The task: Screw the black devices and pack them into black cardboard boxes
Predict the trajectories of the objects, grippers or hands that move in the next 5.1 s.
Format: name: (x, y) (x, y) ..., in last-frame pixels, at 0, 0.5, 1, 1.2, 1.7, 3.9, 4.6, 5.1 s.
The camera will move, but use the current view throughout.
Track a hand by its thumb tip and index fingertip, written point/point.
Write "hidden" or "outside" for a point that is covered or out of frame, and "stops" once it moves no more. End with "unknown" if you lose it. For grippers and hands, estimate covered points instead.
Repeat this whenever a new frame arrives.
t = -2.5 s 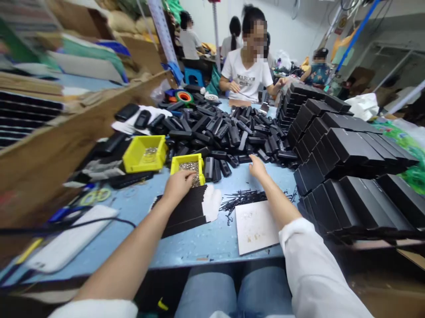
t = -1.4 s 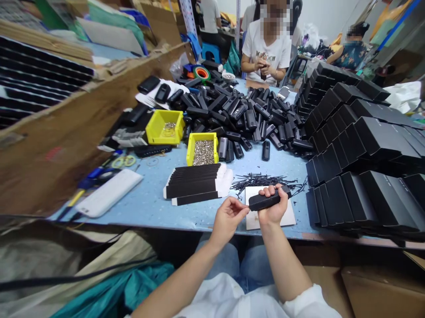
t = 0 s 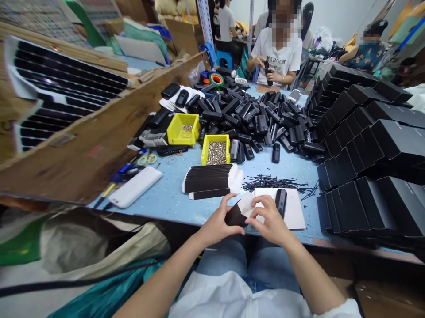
black plastic device: (281, 202) (281, 202) (278, 208) (288, 207) (240, 201) hidden hidden hidden
black cardboard box: (237, 214) (247, 214) (233, 223) (228, 200) (236, 207) hidden hidden hidden
black plastic device: (276, 152) (276, 152) (276, 152) (276, 152) (276, 152) (275, 155) (280, 198) (278, 199)
left hand: (243, 230)/(240, 198) (255, 224)/(243, 187) (235, 203)/(230, 187) (221, 192)/(225, 189) (243, 212)/(228, 192) (219, 154)/(221, 156) (255, 201)/(255, 200) (260, 209)/(252, 203)
right hand: (251, 216)/(253, 215) (252, 210)/(245, 203) (280, 214)/(267, 204) (284, 210)/(283, 199) (249, 187)/(247, 181) (274, 161)/(279, 161) (291, 187)/(286, 183) (288, 188)/(284, 184)

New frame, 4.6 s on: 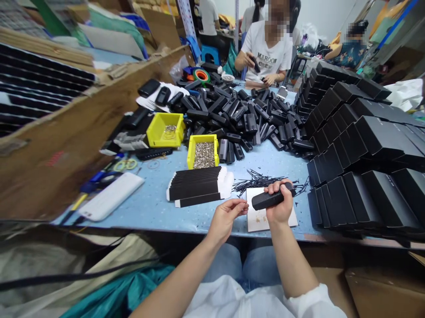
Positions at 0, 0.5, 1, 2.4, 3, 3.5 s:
black plastic device: (271, 198) (270, 199) (272, 202) (270, 205) (246, 202) (224, 210)
black cardboard box: (198, 200) (198, 200) (193, 199) (225, 225) (223, 203) (224, 209)
left hand: (246, 203)/(246, 202) (251, 210)/(243, 205) (201, 196)/(198, 185) (220, 201)/(218, 190) (212, 201)/(218, 199) (232, 213)/(220, 196)
right hand: (281, 187)/(276, 182) (278, 187)/(275, 183) (273, 191)/(278, 185) (276, 211)/(265, 206) (238, 215)/(248, 193) (254, 170)/(257, 172)

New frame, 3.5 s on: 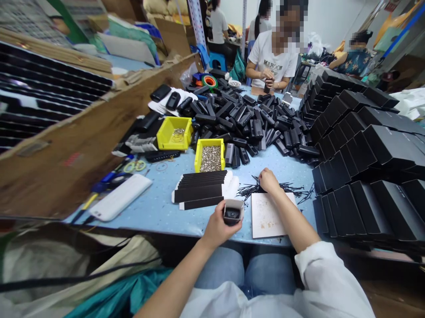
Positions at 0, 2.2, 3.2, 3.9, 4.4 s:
black plastic device: (308, 151) (305, 150) (274, 206) (273, 210) (282, 215)
right hand: (261, 175)/(263, 177) (306, 150)/(308, 147) (283, 194)/(280, 189) (280, 197)/(278, 192) (272, 209)/(271, 207)

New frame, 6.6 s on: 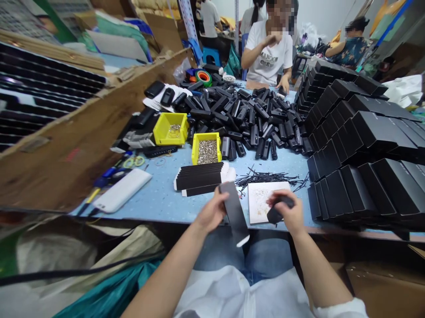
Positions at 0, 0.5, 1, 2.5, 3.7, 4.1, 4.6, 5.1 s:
black plastic device: (280, 209) (260, 206) hidden hidden hidden hidden hidden hidden
black cardboard box: (234, 214) (234, 201) hidden (235, 198) hidden outside outside hidden
left hand: (233, 196)/(233, 187) (227, 203)/(226, 196) unknown
right hand: (275, 209)/(267, 199) (245, 221)/(242, 198) (249, 172)/(250, 171) (240, 195)/(236, 185) unknown

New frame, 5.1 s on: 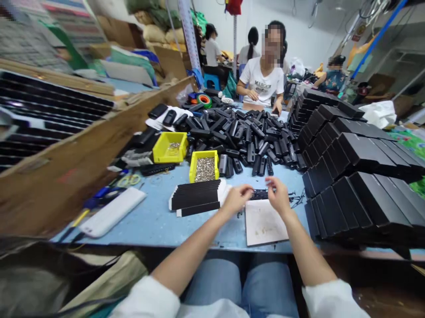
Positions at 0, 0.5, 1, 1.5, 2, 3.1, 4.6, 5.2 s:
black plastic device: hidden (267, 189) (269, 218) (259, 202) (260, 202) (275, 212) (272, 214) (251, 208)
black cardboard box: hidden hidden hidden (201, 203) (201, 203) (202, 205) (226, 231) (220, 219)
left hand: (253, 187)/(255, 185) (209, 172)/(209, 173) (209, 171)/(211, 173) (239, 213)/(240, 213) (240, 212)/(239, 210) (204, 207)/(204, 192) (221, 215)/(220, 205) (210, 215)/(214, 214)
right hand: (269, 190)/(264, 181) (272, 188)/(271, 183) (263, 216)/(264, 212) (269, 191)/(263, 188) (271, 191)/(267, 189) (273, 203)/(273, 201) (277, 218)/(269, 211) (248, 216)/(260, 201)

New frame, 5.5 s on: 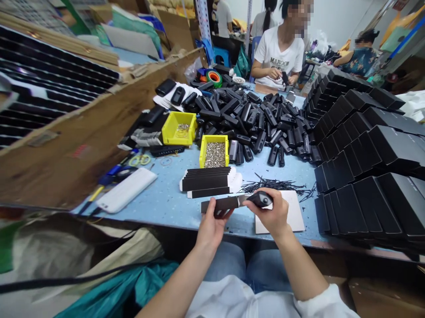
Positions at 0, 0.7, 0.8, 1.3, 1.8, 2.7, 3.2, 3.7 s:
black plastic device: (258, 201) (268, 201) (265, 200) (216, 210) hidden hidden hidden hidden
black cardboard box: (220, 206) (239, 208) (243, 208) (216, 209) (240, 203) (257, 214) hidden hidden
left hand: (216, 200)/(217, 197) (229, 202)/(234, 201) (233, 205)/(238, 204) (228, 214)/(213, 199) (247, 215)/(237, 188) (257, 204)/(244, 184) (261, 184)/(252, 169) (221, 158)/(218, 160)
right hand: (251, 206)/(265, 191) (268, 203)/(279, 191) (261, 205)/(271, 192) (249, 177)/(250, 176) (255, 196)/(254, 190) (247, 234)/(264, 195) unknown

